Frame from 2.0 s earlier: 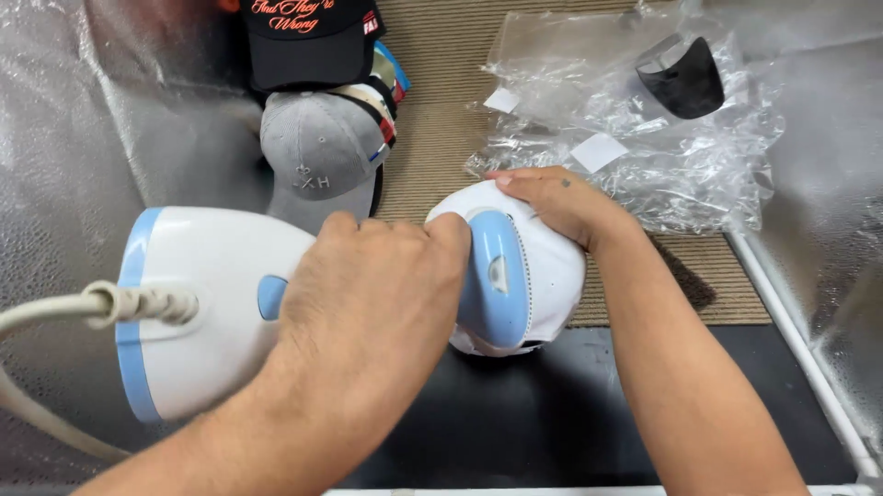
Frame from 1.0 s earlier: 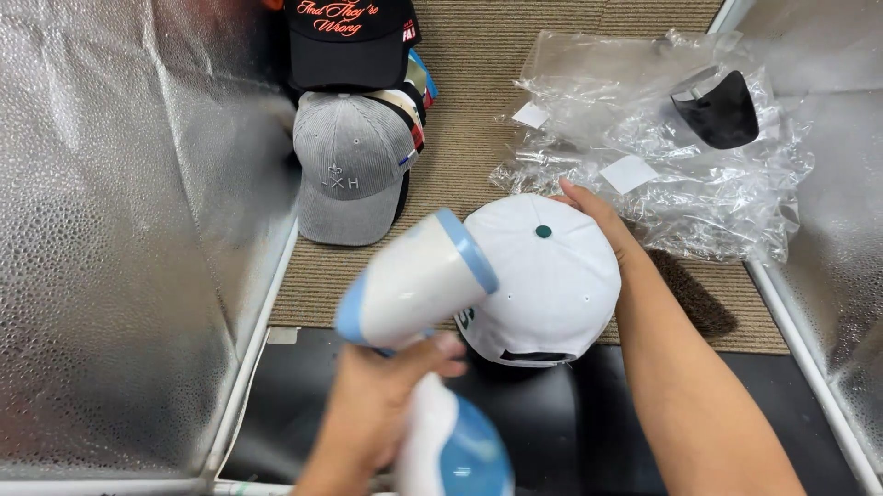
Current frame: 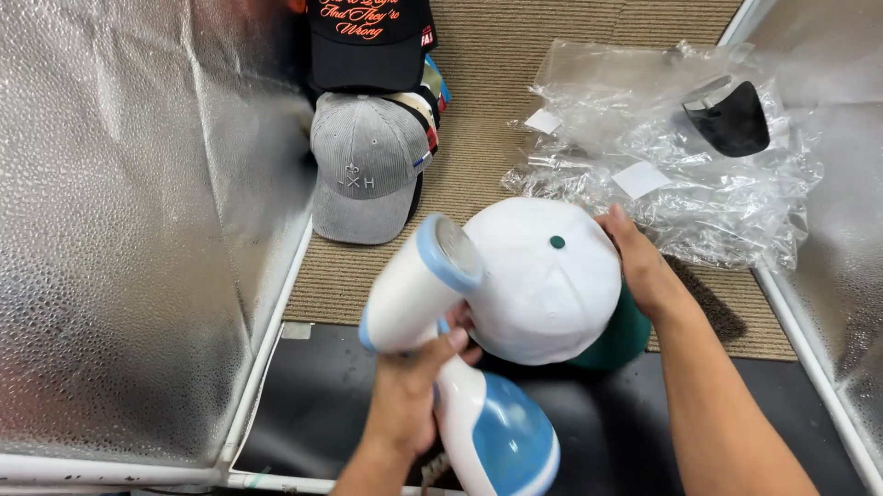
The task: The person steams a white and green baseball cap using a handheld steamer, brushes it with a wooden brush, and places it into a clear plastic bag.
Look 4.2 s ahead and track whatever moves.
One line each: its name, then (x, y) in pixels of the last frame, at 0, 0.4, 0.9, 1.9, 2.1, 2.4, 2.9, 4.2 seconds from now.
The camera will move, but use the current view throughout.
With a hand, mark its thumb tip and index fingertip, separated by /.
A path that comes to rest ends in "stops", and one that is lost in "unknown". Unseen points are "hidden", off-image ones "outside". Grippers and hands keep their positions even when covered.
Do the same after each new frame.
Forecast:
white and blue handheld steamer: (444, 361) (454, 365) (404, 342) (409, 350) (408, 348) (396, 310) (385, 353) (389, 344)
left hand: (464, 333)/(464, 305) (468, 332)/(474, 315) (431, 285)/(424, 290) (446, 306)/(442, 318) (447, 299)/(443, 306) (446, 266)/(436, 274) (438, 315)/(429, 319) (439, 316)/(425, 326)
right hand: (609, 201)/(565, 232) (620, 232)/(598, 212) (624, 200)/(635, 184) (531, 174)/(533, 210) (529, 177)/(529, 208) (528, 177)/(532, 208) (528, 177)/(532, 211) (538, 179)/(537, 200)

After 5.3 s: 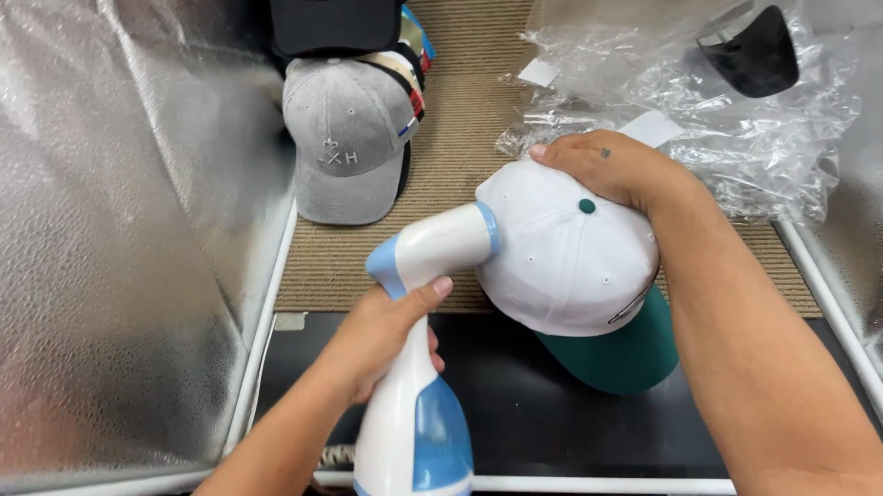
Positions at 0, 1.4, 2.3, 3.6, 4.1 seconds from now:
white and blue handheld steamer: (411, 351) (515, 401) (537, 420) (500, 399) (477, 373)
left hand: (451, 283)/(437, 305) (494, 346)/(519, 381) (540, 378)/(539, 393) (491, 349)/(494, 362) (465, 320)/(469, 335)

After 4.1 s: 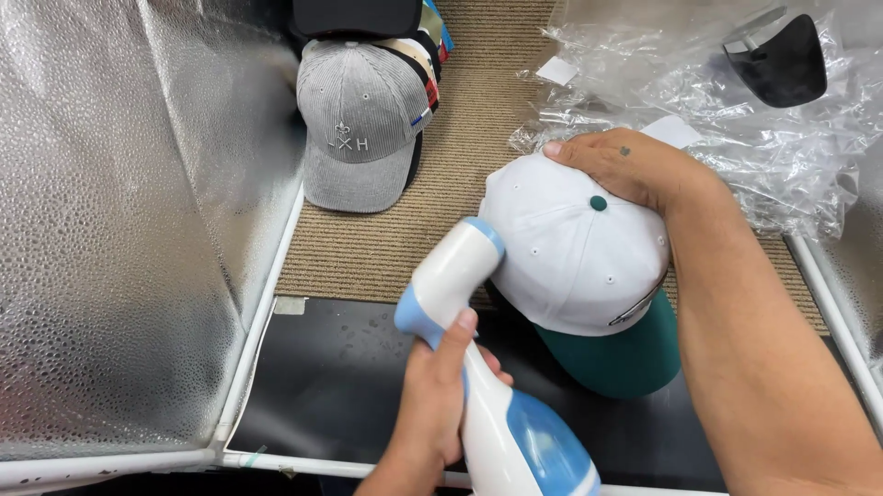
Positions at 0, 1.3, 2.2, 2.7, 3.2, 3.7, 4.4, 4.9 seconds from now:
white and blue handheld steamer: (476, 369) (515, 407) (486, 390) (433, 360) (415, 317) (405, 314) (404, 191) (431, 222)
left hand: (467, 314)/(471, 330) (530, 381)/(524, 390) (499, 363)/(494, 373) (460, 326)/(451, 326) (445, 278)/(442, 286) (450, 301)/(405, 257) (478, 194)/(447, 154) (501, 218)/(472, 170)
right hand: (544, 145)/(550, 181) (542, 146)/(552, 178) (541, 149)/(547, 187) (543, 145)/(545, 179) (545, 151)/(546, 171) (543, 152)/(546, 172) (574, 139)/(559, 161) (568, 141)/(559, 164)

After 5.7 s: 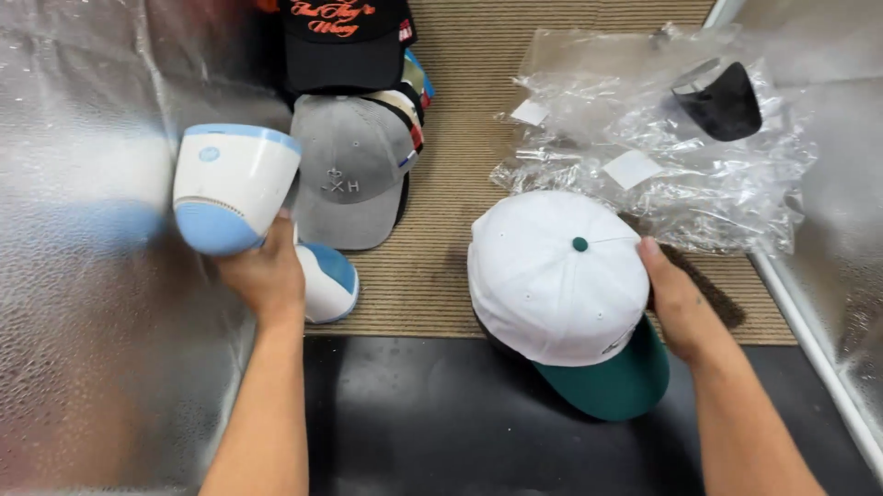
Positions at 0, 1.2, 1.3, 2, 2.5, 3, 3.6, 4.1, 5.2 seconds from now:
white and green baseball cap: (566, 299) (511, 325) (510, 323) (512, 306) stops
wooden bristle brush: (705, 291) (680, 291) (672, 284) (678, 239) (512, 237) (508, 205) (483, 207) (484, 238) (589, 217)
left hand: (280, 213)/(250, 210) (461, 396)/(442, 375) (475, 397)/(457, 380) (578, 383)/(506, 312) (568, 341)/(506, 299) (567, 344)/(507, 303) (565, 346)/(503, 307) (564, 349)/(500, 308) (566, 348)/(507, 300)
right hand: (646, 241)/(605, 246) (666, 320)/(722, 269) (663, 315)/(698, 264) (715, 200)/(717, 213) (525, 268)/(506, 235) (524, 229)/(510, 199) (488, 212)/(485, 192) (510, 270)/(483, 236) (608, 215)/(601, 183)

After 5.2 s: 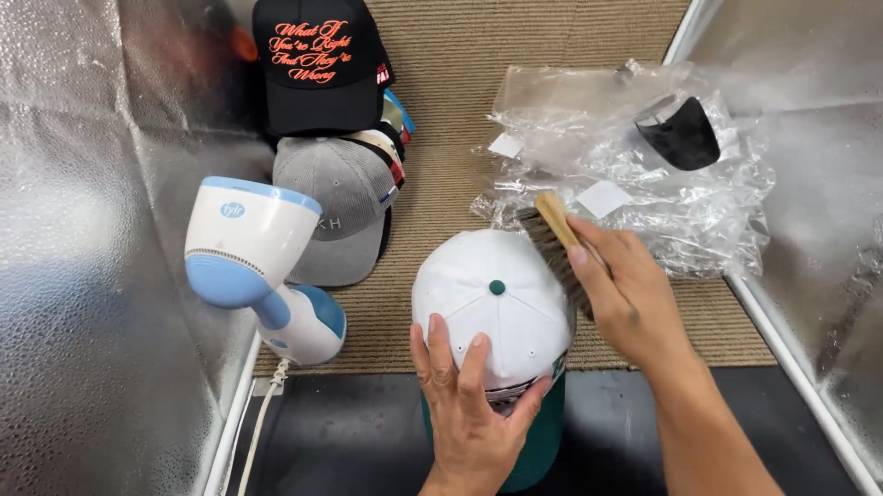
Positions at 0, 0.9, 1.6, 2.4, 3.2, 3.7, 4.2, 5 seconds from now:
white and green baseball cap: (493, 347) (492, 349) (490, 371) (491, 353) stops
wooden bristle brush: (563, 251) (503, 242) (497, 302) (398, 254) (477, 287) (412, 237) (439, 213) (468, 260)
left hand: (550, 383)/(485, 339) (546, 384)/(484, 343) (506, 344)/(482, 276) (405, 258)/(383, 256) (463, 324)/(454, 288) (423, 239)/(398, 239) (448, 217)/(425, 225) (466, 288)/(451, 274)
right hand: (578, 250)/(572, 218) (514, 252)/(512, 227) (510, 329)/(494, 290) (536, 315)/(542, 283) (587, 251)/(613, 277) (515, 339)/(511, 301) (523, 338)/(517, 305) (531, 337)/(523, 304)

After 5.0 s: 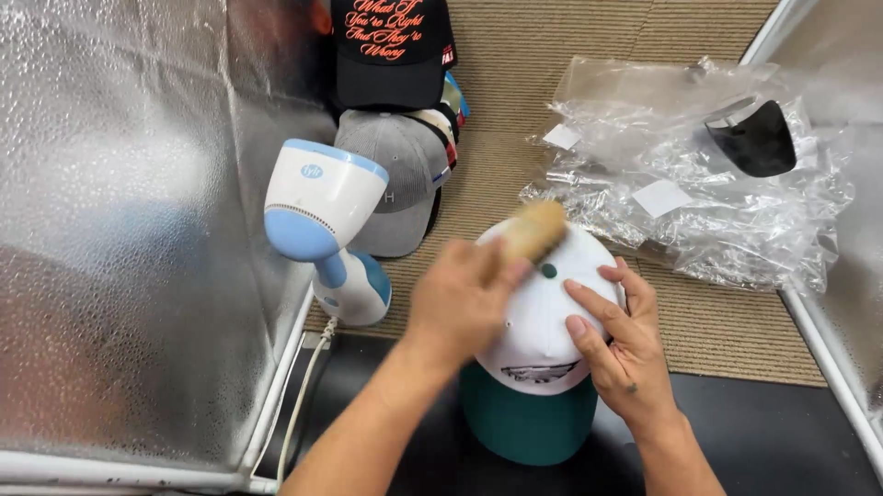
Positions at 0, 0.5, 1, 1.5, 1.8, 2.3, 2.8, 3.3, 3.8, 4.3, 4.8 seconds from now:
wooden bristle brush: (524, 241) (438, 310) (565, 293) (522, 280) (476, 256) (488, 266) (586, 216) (613, 289) (566, 411) (655, 368) (703, 334)
left hand: (520, 267)/(506, 254) (433, 313)/(430, 320) (552, 335)/(536, 292) (523, 316)/(497, 287) (483, 287)/(460, 258) (487, 373)/(435, 342) (475, 366)/(469, 355) (469, 366)/(465, 355) (454, 371)/(460, 360) (460, 370)/(456, 369) (454, 372)/(458, 373)
right hand: (577, 324)/(572, 291) (574, 323)/(570, 288) (576, 324)/(574, 298) (577, 319)/(572, 288) (579, 328)/(604, 283) (515, 293)/(515, 281) (614, 217)/(599, 205) (625, 329)/(631, 295) (582, 457)/(579, 420) (658, 412)/(676, 378) (722, 349)/(729, 323)

